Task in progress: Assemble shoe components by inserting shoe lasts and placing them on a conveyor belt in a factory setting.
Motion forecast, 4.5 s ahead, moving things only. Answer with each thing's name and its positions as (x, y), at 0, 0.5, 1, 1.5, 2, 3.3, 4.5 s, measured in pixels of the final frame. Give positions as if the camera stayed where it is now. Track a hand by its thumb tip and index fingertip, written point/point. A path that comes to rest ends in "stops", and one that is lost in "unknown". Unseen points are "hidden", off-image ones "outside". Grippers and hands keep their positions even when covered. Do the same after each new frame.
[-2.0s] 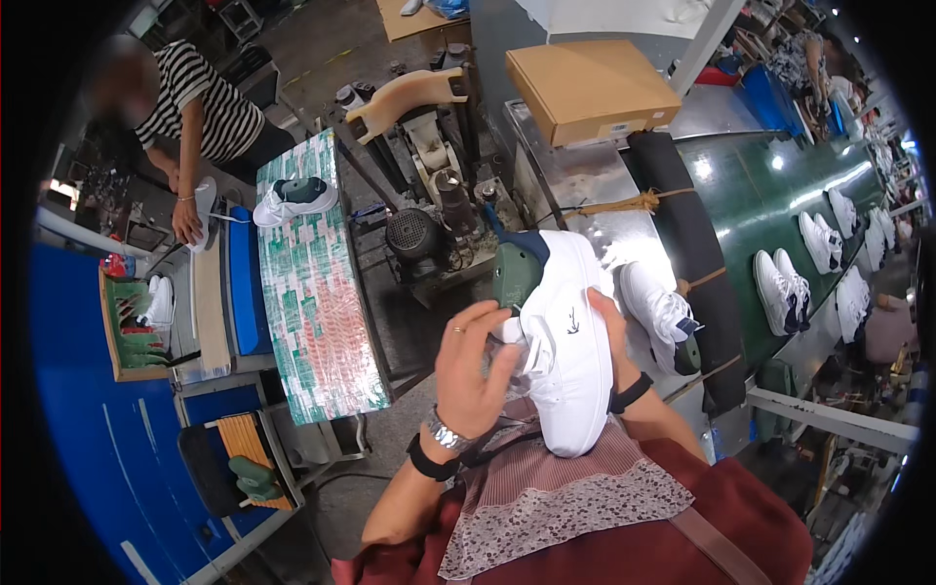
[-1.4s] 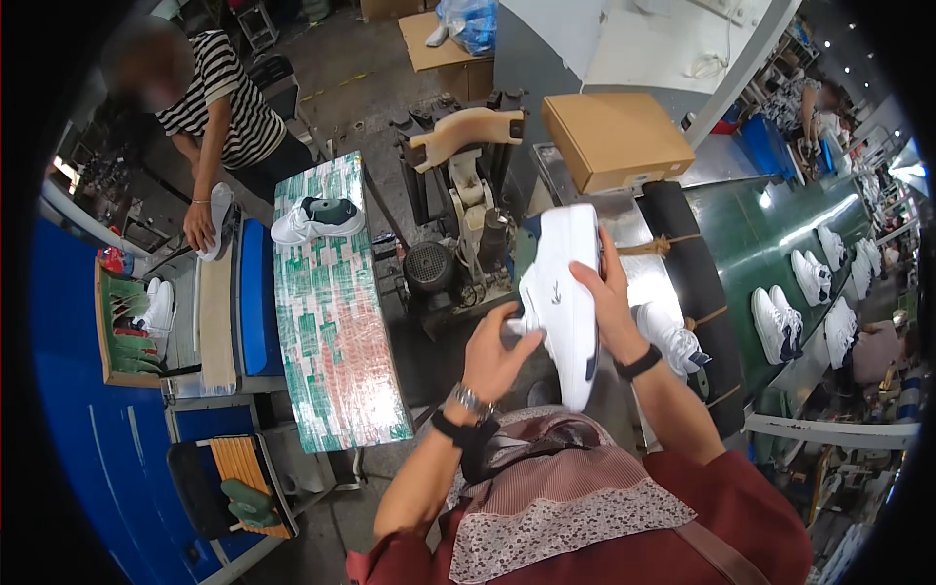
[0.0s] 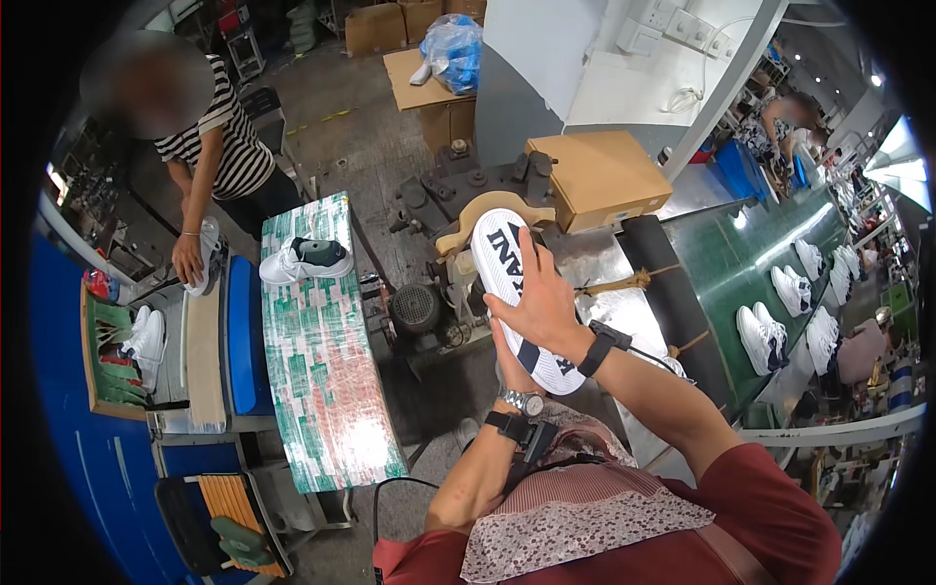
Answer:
white sneaker: (524, 300) (525, 289) (530, 294) (511, 293) (513, 297) (594, 297) (629, 281)
left hand: (490, 320)/(528, 297) (504, 307)/(539, 285) (499, 301)/(547, 301) (513, 329)/(491, 343) (510, 332)/(484, 334) (540, 342)/(535, 307) (651, 376)/(648, 373)
right hand: (495, 300)/(532, 228) (506, 292)/(541, 234) (475, 222)/(498, 226) (464, 211)/(452, 198) (482, 195)/(475, 184) (684, 415)/(728, 392) (686, 369)/(707, 330)

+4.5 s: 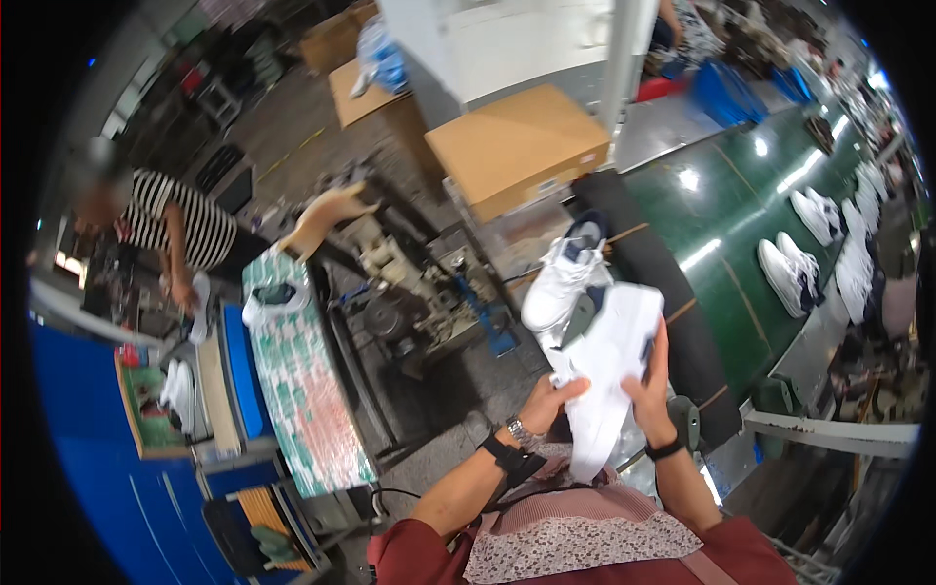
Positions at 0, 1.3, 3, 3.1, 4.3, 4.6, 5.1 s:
white sneaker: (607, 373) (456, 294) (445, 290) (445, 292) (439, 279) (447, 281) (442, 458)
green shoe last: (585, 310) hidden hidden hidden hidden hidden (363, 332)
left hand: (583, 382)/(588, 374) (399, 297)/(411, 306) (430, 352)/(432, 344) (432, 352)/(435, 343) (401, 348)/(401, 351) (404, 372)/(389, 357) (412, 508)/(387, 492)
right hand: (622, 374)/(661, 316) (409, 282)/(426, 215) (359, 250)/(381, 246) (353, 233)/(375, 242) (361, 229)/(338, 238) (374, 252)/(385, 236) (363, 322)/(354, 323)

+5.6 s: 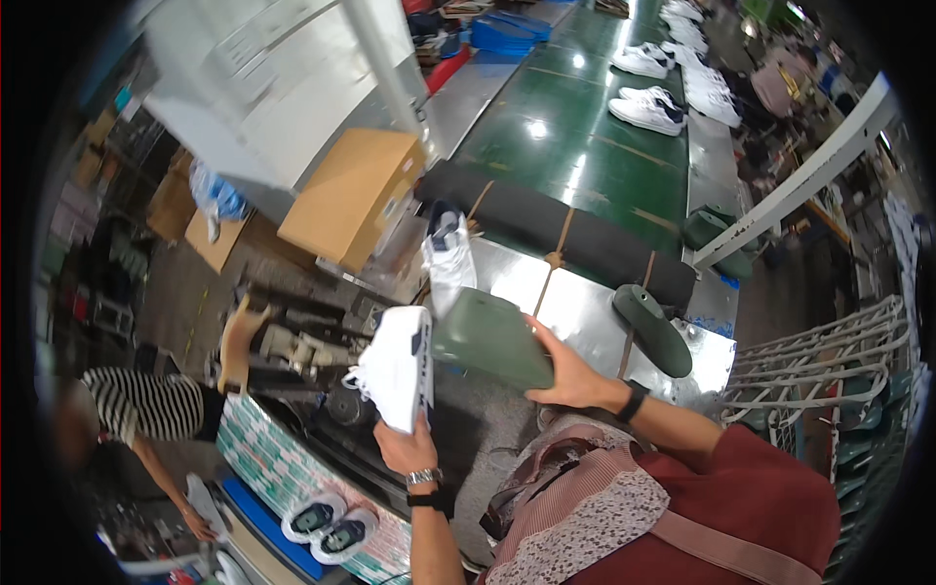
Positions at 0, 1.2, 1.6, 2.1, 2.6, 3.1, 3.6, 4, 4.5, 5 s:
white sneaker: (449, 256) (449, 256) (485, 265) (556, 145) (637, 151) stops
white sneaker: (398, 366) (427, 292) (425, 306) (532, 211) (599, 183) stops
green shoe last: (652, 331) (652, 331) (652, 331) (652, 331) (644, 343) (666, 400) (730, 582) hidden hidden hidden
green shoe last: (493, 339) (603, 335) (629, 334) (631, 351) (632, 377) (664, 435) outside hidden hidden hidden
left hand: (422, 416)/(390, 419) (441, 305)/(417, 280) (442, 266)/(437, 251) (554, 164)/(554, 167) (631, 324)/(634, 309) (641, 416)/(649, 384) outside/(739, 568) (710, 584)/(726, 572) (519, 559)/(505, 546) (358, 545)/(321, 529)
right hand: (527, 396)/(525, 314) (605, 352)/(626, 331) (626, 358)/(643, 337) (620, 360)/(629, 344) (620, 374)/(621, 390) (664, 436)/(647, 436) outside (754, 561)/(746, 565) (732, 553)/(737, 552) (526, 492)/(521, 468)

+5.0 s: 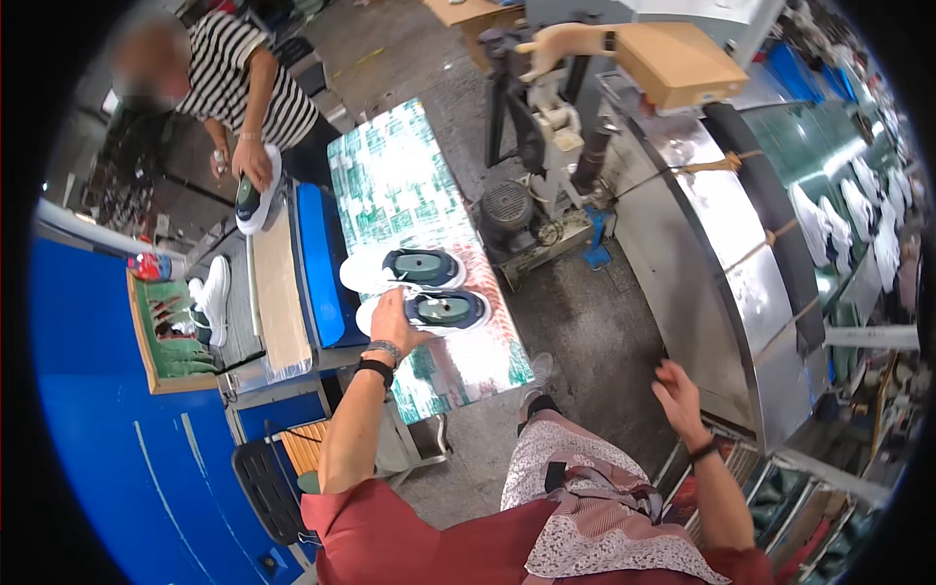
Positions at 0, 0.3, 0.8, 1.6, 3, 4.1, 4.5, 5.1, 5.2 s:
white sneaker: (424, 313) (419, 328) (474, 364) (752, 228) (661, 146) (659, 145) (647, 143) (632, 145) (632, 145)
white sneaker: (402, 271) (398, 269) (580, 312) (759, 240) stops
green shoe last: (445, 310) (450, 320) (476, 353) (714, 177) hidden hidden hidden hidden hidden
green shoe last: (421, 266) (423, 266) (618, 298) (776, 274) stops
left hand: (427, 335)/(403, 290) (442, 362)/(422, 327) (469, 401)/(431, 378) (693, 235)/(688, 237) (616, 181)/(653, 160) (622, 152)/(669, 139) (625, 162)/(637, 175) (631, 170)/(610, 199) (631, 170)/(609, 198)
right hand: (654, 390)/(662, 366) (455, 285)/(445, 241) (622, 317)/(627, 299) (739, 223)/(724, 194) (617, 146)/(639, 79) (612, 45)/(626, 64) (604, 90)/(573, 74) (590, 76)/(558, 67) (576, 74)/(553, 69)

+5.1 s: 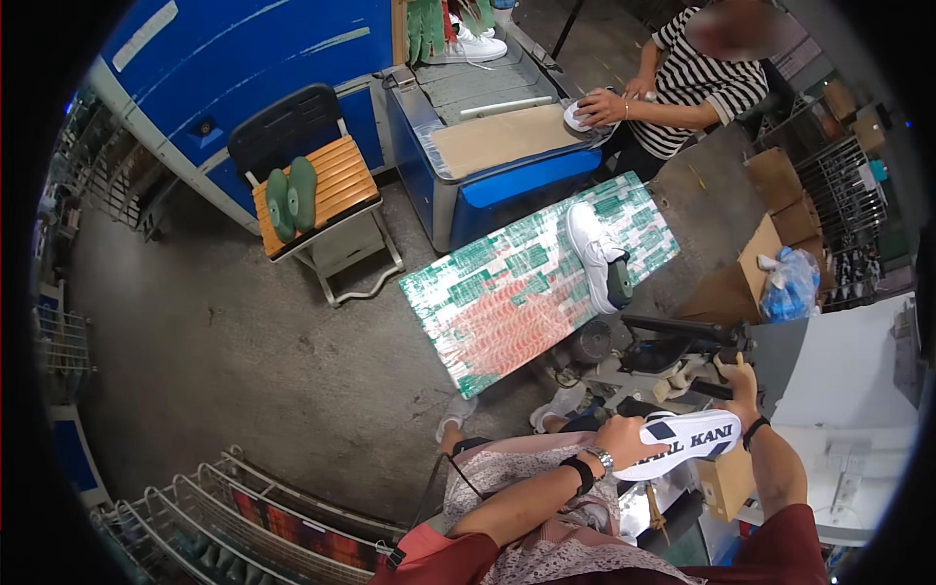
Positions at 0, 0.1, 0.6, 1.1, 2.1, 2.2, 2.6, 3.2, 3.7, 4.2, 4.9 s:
white sneaker: (676, 443) (676, 443) (676, 453) (674, 449) (546, 477) (585, 484) (657, 524) (647, 528) stops
white sneaker: (602, 558) (602, 558) (602, 558) (602, 558) (602, 558) (602, 558) (602, 558) (574, 584) (643, 516) (672, 459) (678, 457)
green shoe last: hidden hidden hidden hidden (668, 463) (663, 511) outside hidden hidden hidden hidden
green shoe last: (580, 578) (580, 578) (580, 578) (580, 578) (580, 578) (580, 578) (580, 578) outside (676, 482) hidden hidden
left hand: (666, 448)/(638, 436) (666, 448)/(639, 435) (660, 457)/(644, 440) (661, 453)/(642, 437) (490, 453)/(501, 431) (533, 465)/(548, 446) (611, 500)/(641, 501) (571, 562)/(619, 561) (609, 535)/(634, 500) (674, 456)/(673, 463) (655, 489)/(647, 444)
right hand: (719, 400)/(723, 375) (720, 390)/(722, 372) (707, 415)/(707, 395) (719, 405)/(724, 374) (661, 485)/(675, 462) (630, 532)/(665, 527) outside outside (672, 540)/(687, 523) (702, 430)/(728, 437) (711, 392)/(706, 410)

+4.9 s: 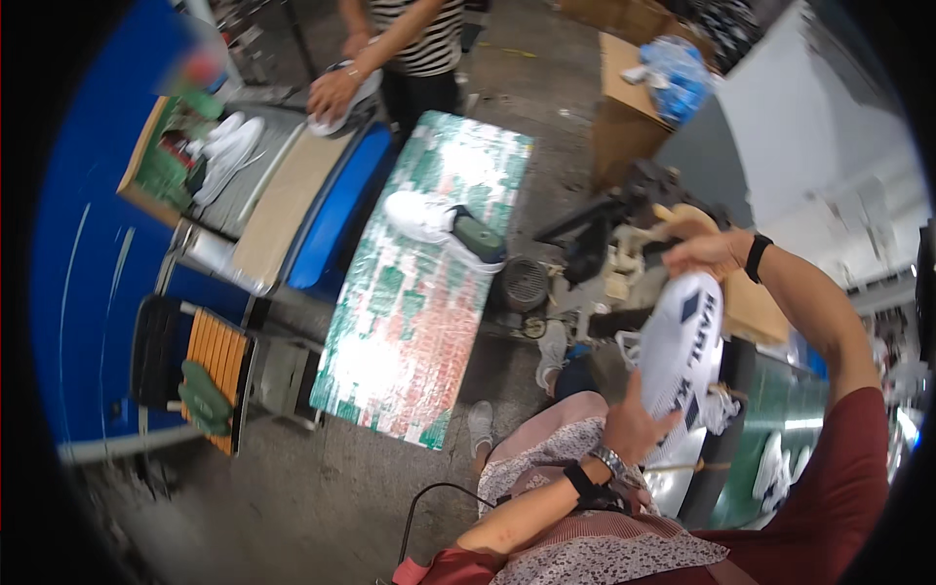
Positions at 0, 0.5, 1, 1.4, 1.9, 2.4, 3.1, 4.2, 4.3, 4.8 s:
white sneaker: (720, 409) (720, 409) (720, 409) (720, 409) (720, 409) (720, 409) (680, 420) (756, 476) stops
white sneaker: (680, 351) (675, 355) (683, 344) (647, 409) (536, 453) (700, 356) (675, 381) (741, 475) stops
green shoe last: hidden hidden hidden hidden (654, 551) (654, 551) (654, 551) (663, 547) (657, 542) outside
green shoe last: hidden hidden hidden (679, 319) (678, 405) (667, 506) (645, 520) (624, 541) (618, 533) outside
left hand: (673, 413)/(634, 369) (677, 404)/(628, 378) (673, 401)/(636, 375) (605, 467)/(591, 418) (516, 491)/(498, 460) (664, 382)/(689, 361) (686, 412)/(694, 398) (658, 522)/(658, 516) (651, 512)/(642, 505) outside/(590, 584)
right hand: (665, 262)/(674, 283) (665, 290)/(664, 293) (676, 260)/(655, 234) (678, 349)/(687, 347) (670, 443)/(688, 388) (640, 525)/(673, 522) (638, 517)/(651, 526) (632, 535)/(641, 533) (630, 541)/(612, 545) outside/(557, 584)

